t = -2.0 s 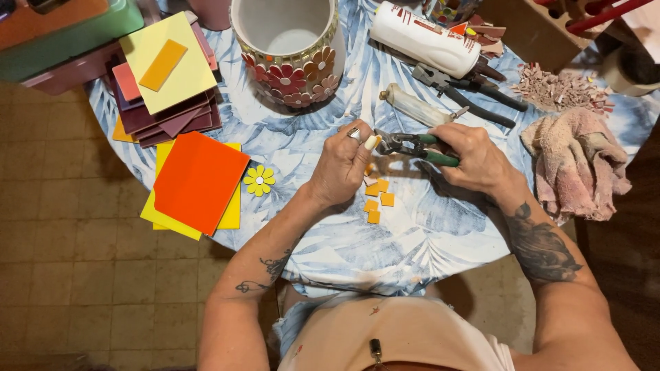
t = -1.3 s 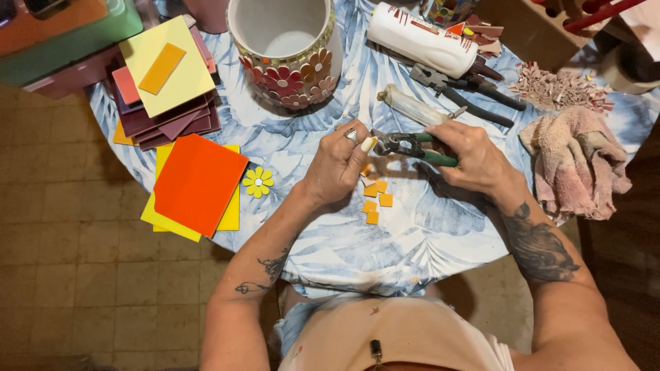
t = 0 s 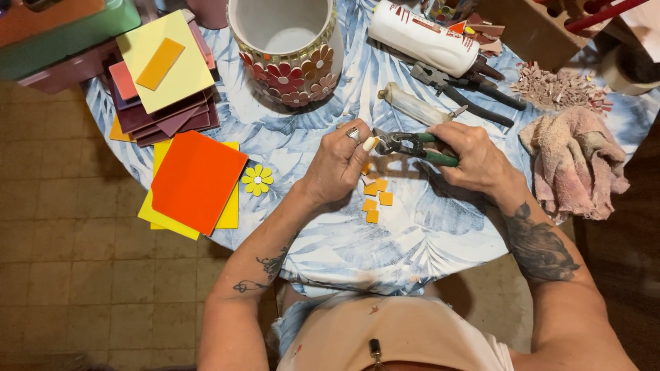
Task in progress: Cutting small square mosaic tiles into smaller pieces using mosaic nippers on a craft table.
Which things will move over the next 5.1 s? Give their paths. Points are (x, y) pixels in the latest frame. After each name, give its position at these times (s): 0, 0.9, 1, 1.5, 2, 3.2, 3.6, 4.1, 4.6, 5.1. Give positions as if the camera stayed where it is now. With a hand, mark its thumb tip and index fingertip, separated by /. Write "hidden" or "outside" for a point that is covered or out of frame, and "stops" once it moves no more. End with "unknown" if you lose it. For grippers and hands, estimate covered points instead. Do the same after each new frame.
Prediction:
green-handled mosaic nippers: (415, 145) (438, 114) (438, 115) (438, 112) (441, 112) (455, 115) (457, 115) (452, 118) (455, 113) (460, 114)
orange tile piece, petal-shaped: (374, 141) (377, 130) (376, 130) (378, 129) (383, 134) (358, 164) (347, 152) (318, 153) stops
left hand: (368, 136)/(367, 153) (372, 130)/(382, 123) (367, 128)/(380, 120) (365, 132)/(380, 119) (377, 149)/(386, 123) (346, 171)/(366, 162) (342, 155)/(353, 147) (314, 152)/(318, 146) (367, 171)/(360, 132) (402, 167)/(392, 125)
right hand: (425, 151)/(431, 145) (444, 138)/(440, 122) (441, 137)/(438, 122) (442, 133)/(439, 120) (438, 131)/(437, 119) (441, 132)/(440, 127) (441, 133)/(444, 125) (440, 132)/(443, 124) (444, 130)/(444, 115) (455, 134)/(449, 113)

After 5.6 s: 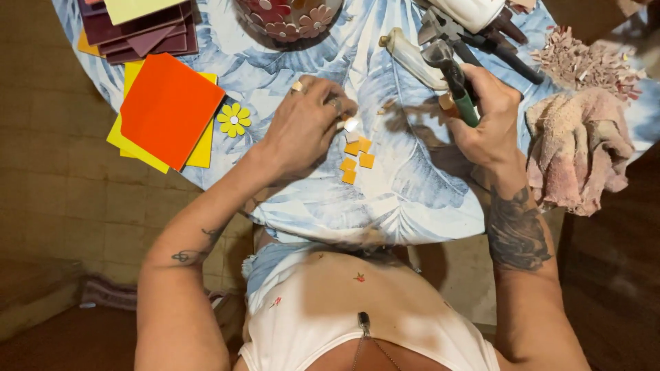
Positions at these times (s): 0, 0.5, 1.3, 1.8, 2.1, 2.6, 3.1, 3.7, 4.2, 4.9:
green-handled mosaic nippers: (454, 80) (442, 80) (451, 71) (443, 82) (436, 88) (439, 90) (421, 97) (406, 106) stops
orange tile piece, petal-shaped: (298, 96) (298, 96) (298, 96) (298, 96) (298, 96) (300, 99) (330, 84) (351, 90) (353, 95) (355, 99)
small square orange tile: hidden hidden hidden (380, 122) (380, 138) stops
left hand: (340, 119)/(350, 108) (346, 118)/(351, 120) (378, 113)/(384, 105) (374, 118)/(388, 112) (368, 135)/(389, 129) (268, 97)/(293, 94) (316, 90)/(327, 73) (341, 93)/(347, 87) (343, 96)/(349, 87) (343, 103)/(348, 96)
right hand: (450, 107)/(448, 80) (435, 103)/(440, 77) (440, 91)/(442, 73) (440, 96)/(446, 73) (440, 103)/(444, 75) (435, 100)/(441, 77) (435, 116)/(430, 87) (420, 123)/(422, 95) (423, 126)/(422, 94) (422, 124)/(422, 102)

